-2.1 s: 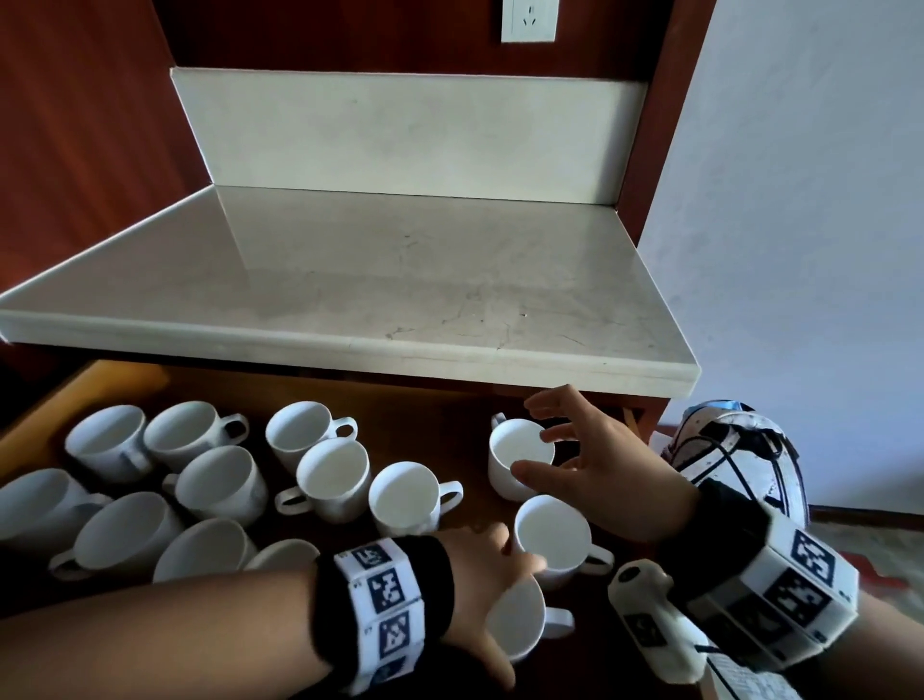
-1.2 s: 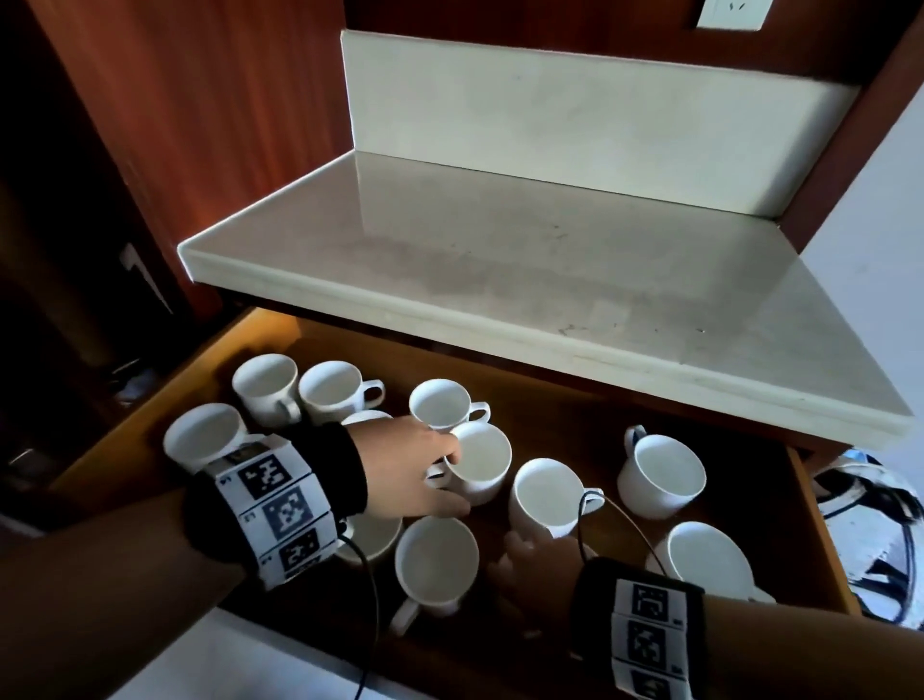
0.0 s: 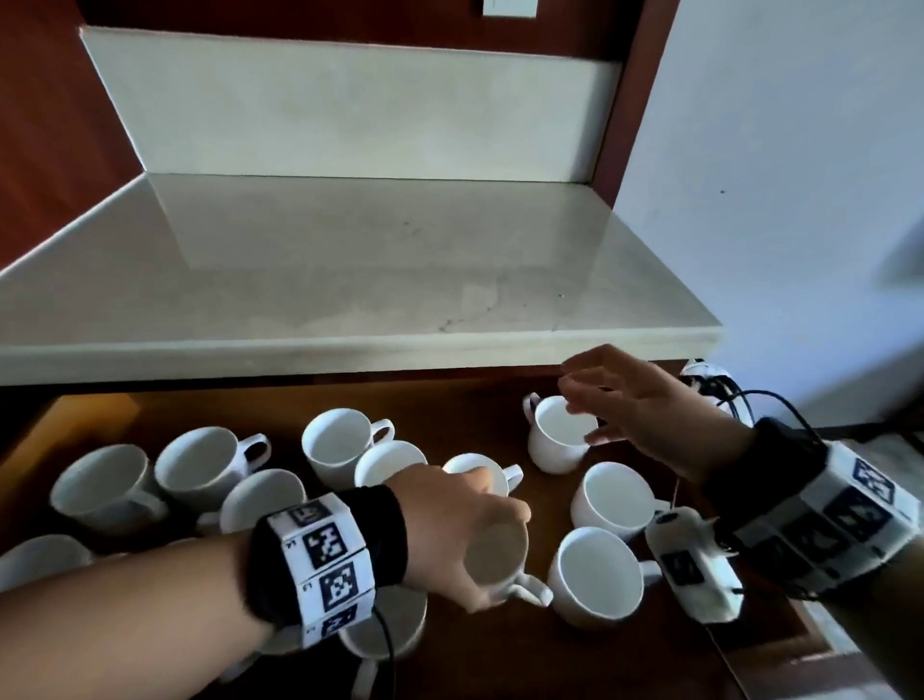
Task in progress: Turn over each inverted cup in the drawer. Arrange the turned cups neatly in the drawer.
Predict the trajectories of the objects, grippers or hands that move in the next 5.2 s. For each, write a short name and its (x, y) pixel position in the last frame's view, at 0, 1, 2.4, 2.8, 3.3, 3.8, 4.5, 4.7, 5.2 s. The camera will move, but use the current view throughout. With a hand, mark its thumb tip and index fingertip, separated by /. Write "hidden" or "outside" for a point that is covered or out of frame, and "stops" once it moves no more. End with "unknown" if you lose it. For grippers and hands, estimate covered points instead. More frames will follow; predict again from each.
white mug: (40, 563) (40, 563) (40, 563) (31, 600) outside outside outside outside outside
white mug: (169, 599) (169, 599) (169, 599) (169, 599) (169, 599) (169, 599) (169, 599) (169, 599) (82, 592)
white mug: (498, 560) (498, 582) hidden hidden hidden hidden hidden hidden hidden
left hand: (502, 602)/(524, 523) (482, 571)/(491, 492) outside outside outside outside outside outside (43, 563)/outside
right hand: (559, 382)/(556, 372) (508, 414)/(507, 387) outside (27, 548)/(41, 536) (41, 552)/(33, 578) (28, 590)/(58, 571) (165, 527)/(181, 520) (182, 548)/(213, 526) (98, 511)/(117, 510)

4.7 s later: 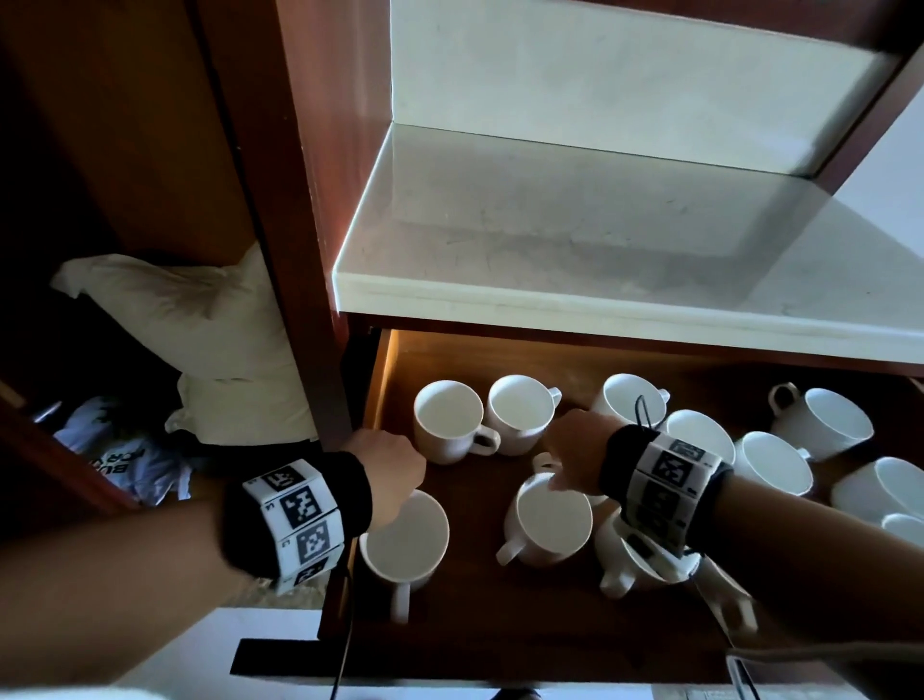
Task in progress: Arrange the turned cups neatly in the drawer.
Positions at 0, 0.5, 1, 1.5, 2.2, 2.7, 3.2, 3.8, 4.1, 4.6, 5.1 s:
white mug: (404, 538) (412, 563) stops
white mug: (549, 521) (524, 506) (503, 492) (493, 537) (508, 568) stops
white mug: (640, 554) (640, 554) (640, 554) (640, 554) (640, 554) (657, 536) (614, 496) (568, 549) (573, 551) (588, 567) (588, 567)
white mug: (725, 595) (725, 595) (725, 595) (725, 595) (725, 595) (725, 595) (725, 595) (725, 595) (725, 595) (729, 560) (689, 511)
left hand: (402, 483)/(391, 483) (518, 477)/(444, 474) (490, 431)/(439, 486) (464, 448)/(411, 477) (510, 437)/(460, 456) (592, 459)/(525, 468) (570, 468)/(539, 502) (578, 471)/(501, 495) (591, 481)/(524, 498) (649, 490)/(561, 495) (663, 461)/(633, 481)
right hand: (546, 481)/(566, 465) (519, 439)/(514, 440) (509, 450)/(522, 446) (515, 504)/(527, 506) (536, 476)/(585, 473) (655, 487)/(649, 484) (613, 454)/(616, 456) (572, 517)/(578, 512) (570, 525)/(583, 513) (724, 534)/(699, 497) (676, 449)/(672, 443)

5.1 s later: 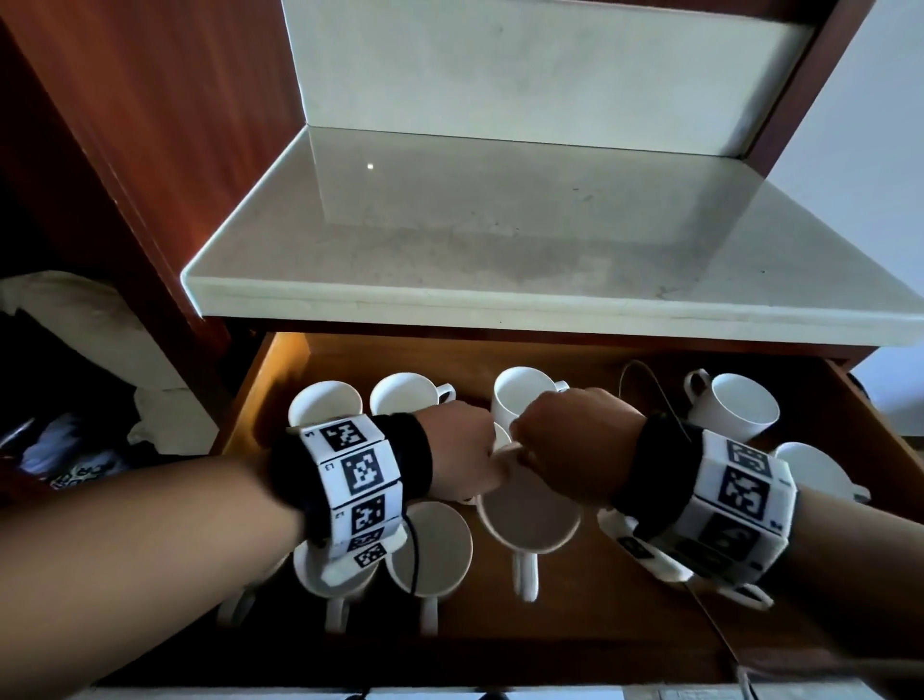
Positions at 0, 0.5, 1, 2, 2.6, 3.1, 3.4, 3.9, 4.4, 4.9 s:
white mug: (528, 505) (525, 535) (516, 550) (517, 570) stops
white mug: hidden hidden hidden (703, 518) (640, 521) (591, 537) (594, 545) (598, 554) stops
white mug: (788, 530) (788, 530) (788, 530) (788, 530) (788, 530) (788, 530) (788, 530) (788, 530) (815, 554) (804, 514)
left hand: (511, 454)/(465, 476) (500, 452)/(433, 478) (496, 471)/(431, 491) (646, 484)/(571, 495) (622, 461)/(583, 486) (578, 453)/(521, 472) (570, 463)/(495, 478) (601, 495)/(538, 506) (735, 500)/(670, 510) (774, 470)/(694, 506)
right hand: (518, 442)/(525, 435) (542, 513)/(566, 523) (521, 514)/(562, 533) (720, 490)/(743, 505) (621, 469)/(630, 465) (588, 497)/(566, 470) (578, 504)/(564, 476) (676, 494)/(673, 491) (784, 512)/(759, 502) (773, 460)/(782, 471)

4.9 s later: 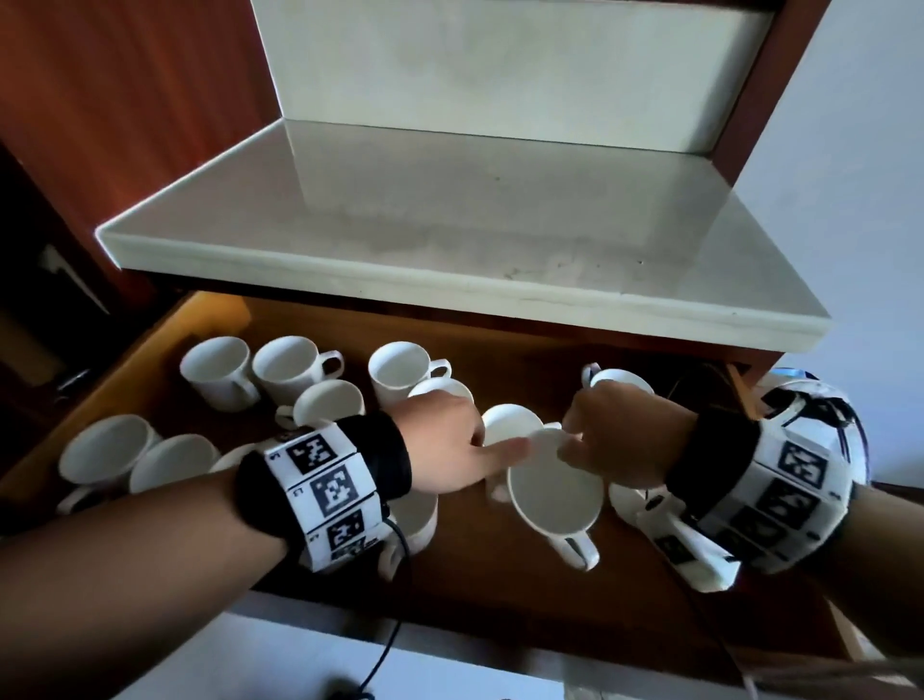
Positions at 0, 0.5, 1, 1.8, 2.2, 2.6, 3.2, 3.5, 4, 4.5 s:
white mug: (553, 488) (486, 501) (479, 521) stops
white mug: (632, 501) (632, 501) (632, 501) (648, 486) (641, 466) (607, 460) (559, 530) (555, 531) (544, 521) (544, 521)
white mug: (510, 430) (510, 430) (510, 430) (510, 430) (510, 430) (510, 430) (510, 430) (510, 430) (508, 442) (553, 381)
left hand: (533, 441)/(449, 465) (473, 404)/(418, 428) (428, 401)/(371, 420) (476, 425)/(412, 433) (550, 423)/(474, 442) (563, 436)/(538, 469) (533, 398)/(469, 431) (507, 394)/(446, 426) (471, 386)/(411, 419) (518, 391)/(450, 438)
right hand: (557, 438)/(575, 453) (512, 465)/(526, 471) (506, 491)/(523, 506) (657, 463)/(664, 442) (669, 435)/(687, 443) (623, 435)/(638, 452) (570, 501)/(594, 511) (567, 508)/(594, 516) (508, 427)/(529, 397) (582, 361)/(593, 378)

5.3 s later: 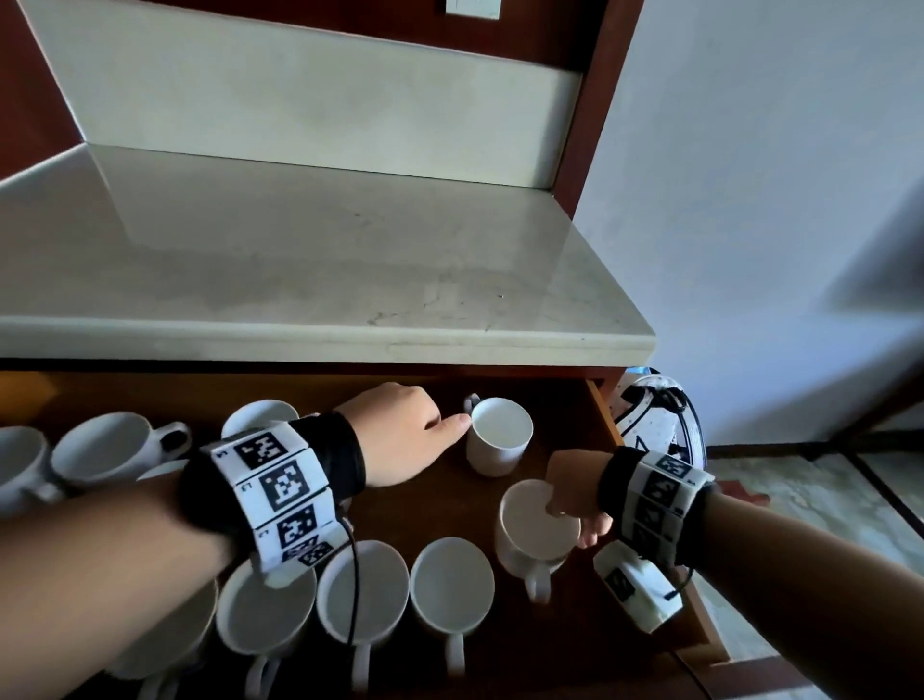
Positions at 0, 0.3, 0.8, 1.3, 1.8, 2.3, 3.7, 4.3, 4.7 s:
white mug: (536, 530) (536, 568) (533, 582) (530, 589) stops
white mug: (536, 530) (536, 567) (534, 582) stops
white mug: (498, 434) (498, 434) (498, 434) (487, 436) (515, 449) (517, 474) (474, 496) stops
white mug: (297, 494) (297, 494) (297, 494) (297, 494) (297, 494) hidden (290, 486) (278, 449) (427, 453)
left hand: (472, 411)/(417, 447) (438, 418)/(385, 462) (416, 425)/(361, 471) (377, 430)/(308, 481) (363, 441)/(290, 492) (381, 457)/(313, 510) (254, 441)/(187, 497) (328, 426)/(262, 464) (409, 399)/(366, 456)
right hand: (556, 502)/(575, 519) (551, 536)/(574, 533) (547, 561)/(570, 552) (515, 430)/(550, 453) (522, 420)/(526, 416) (514, 433)/(501, 437) (318, 455)/(338, 428) (346, 395)/(362, 398) (445, 420)/(457, 414)

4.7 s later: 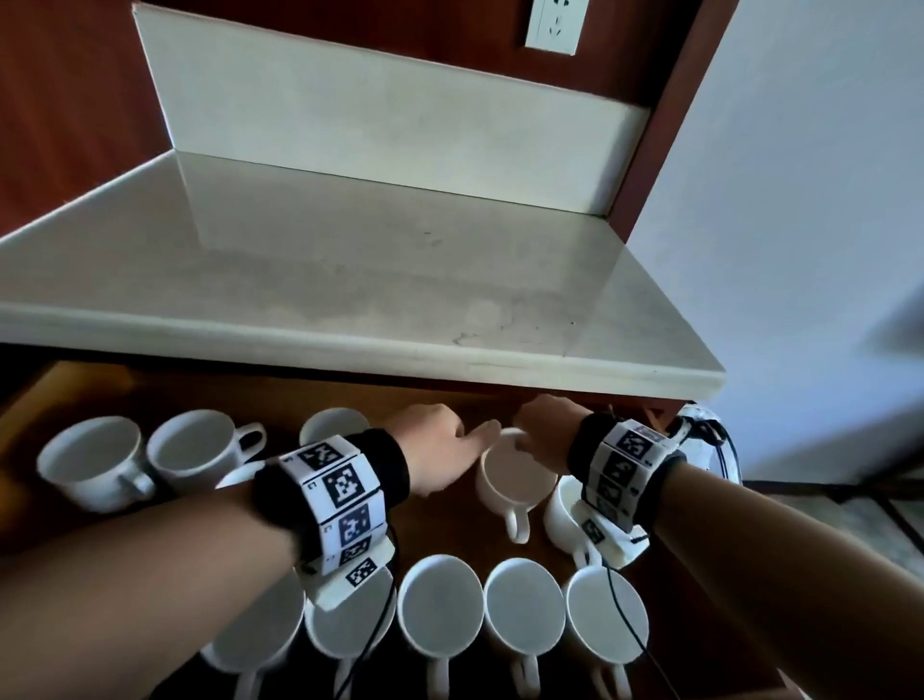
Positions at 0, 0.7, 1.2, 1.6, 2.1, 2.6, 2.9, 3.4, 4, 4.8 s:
white mug: (515, 475) (518, 499) (508, 495) (508, 495) (508, 495) (508, 495) (508, 495) (508, 495) hidden hidden
white mug: (335, 427) (335, 427) (346, 448) (418, 455) (439, 473) (447, 491) (421, 494) stops
white mug: (241, 475) (241, 475) (241, 475) (241, 475) hidden hidden hidden (240, 508) (266, 423) (371, 492)
left hand: (497, 420)/(451, 473) (336, 425)/(297, 449) (316, 427)/(314, 422) (415, 411)/(425, 403) (414, 449)/(411, 450) (419, 475)/(410, 475) (441, 439)/(403, 446) (227, 419)/(169, 445) (272, 418)/(250, 444) (191, 433)/(184, 423)
right hand: (515, 441)/(523, 436) (513, 467)/(521, 455) (497, 428)/(508, 430) (425, 426)/(429, 417) (458, 426)/(479, 445) (509, 419)/(541, 450) (474, 414)/(502, 445) (264, 499)/(289, 467) (311, 395)/(329, 390) (377, 457)/(386, 448)

